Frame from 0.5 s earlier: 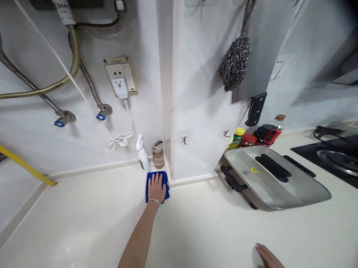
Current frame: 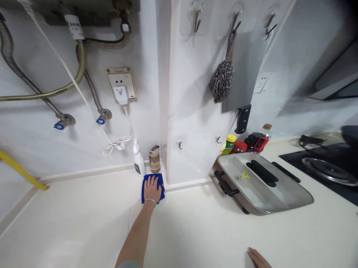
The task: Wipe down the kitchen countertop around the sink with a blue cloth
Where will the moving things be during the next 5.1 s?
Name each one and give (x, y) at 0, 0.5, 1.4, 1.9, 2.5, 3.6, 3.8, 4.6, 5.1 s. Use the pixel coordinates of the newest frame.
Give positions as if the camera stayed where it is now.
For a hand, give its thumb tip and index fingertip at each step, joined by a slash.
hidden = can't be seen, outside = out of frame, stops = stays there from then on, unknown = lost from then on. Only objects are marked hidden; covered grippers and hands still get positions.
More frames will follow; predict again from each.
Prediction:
blue cloth: (153, 188) (156, 214) (204, 218) (213, 199) (197, 207) outside outside outside outside
left hand: (159, 186)/(158, 177) (164, 213)/(164, 200) (217, 225)/(211, 205) (225, 200)/(216, 187) (208, 213)/(206, 196) outside/(93, 259) outside outside outside

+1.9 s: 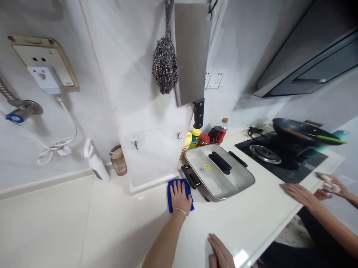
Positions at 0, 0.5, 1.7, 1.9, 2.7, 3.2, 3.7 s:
blue cloth: (180, 195) (165, 207) outside outside outside outside outside
left hand: (191, 194)/(183, 183) (175, 211)/(173, 194) outside outside outside outside/(208, 267) outside
right hand: (213, 254)/(210, 239) (214, 253)/(210, 239) (216, 264)/(213, 245) (217, 267)/(212, 246) outside/(212, 251) (225, 264)/(214, 247) outside/(214, 259)

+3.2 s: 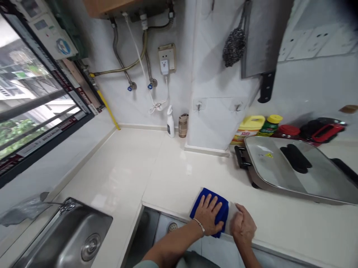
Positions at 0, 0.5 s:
blue cloth: (210, 212) (155, 190)
left hand: (226, 227)/(224, 204) (164, 192)/(161, 179)
right hand: (241, 215)/(238, 205) (232, 219)/(232, 208)

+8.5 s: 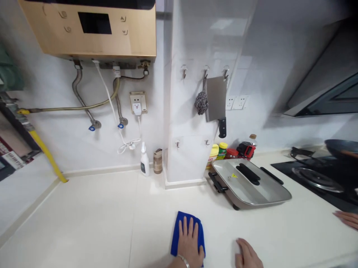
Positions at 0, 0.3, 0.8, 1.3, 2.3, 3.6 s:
blue cloth: (188, 235) (192, 242) (194, 237) (213, 212) (177, 208) (196, 205)
left hand: (200, 250)/(197, 223) (181, 238)/(183, 221) (131, 229)/(126, 218) (132, 220)/(125, 210) stops
right hand: (240, 253)/(238, 242) (209, 245)/(206, 229) (184, 237)/(186, 220) (203, 206)/(211, 198) (168, 212)/(168, 197) (186, 203)/(189, 192)

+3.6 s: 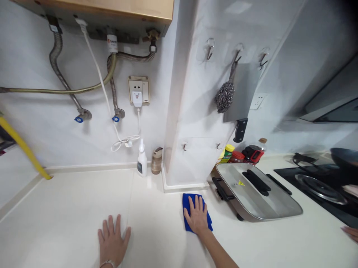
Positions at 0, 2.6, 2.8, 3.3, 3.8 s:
blue cloth: (196, 213) (183, 197) (177, 197) (169, 200) (178, 225)
right hand: (186, 209)/(190, 197) (176, 196)/(176, 187) (169, 197)/(169, 188) (162, 208)/(158, 197) (177, 253)/(167, 229)

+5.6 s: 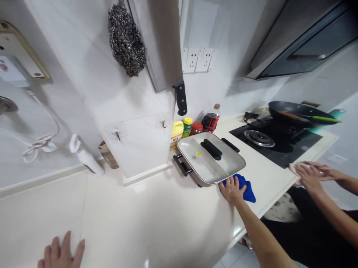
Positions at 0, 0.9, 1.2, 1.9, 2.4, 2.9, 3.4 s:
blue cloth: (239, 188) (205, 242) (181, 257) (184, 266) outside outside outside
left hand: (76, 244)/(67, 234) (77, 245)/(68, 235) (78, 246)/(67, 236) (82, 246)/(69, 237) (84, 247)/(71, 237) (94, 264)/(94, 246) outside
right hand: (221, 182)/(227, 176) (192, 261)/(191, 233) outside/(165, 248) outside/(165, 253) outside outside/(152, 257) outside/(169, 253)

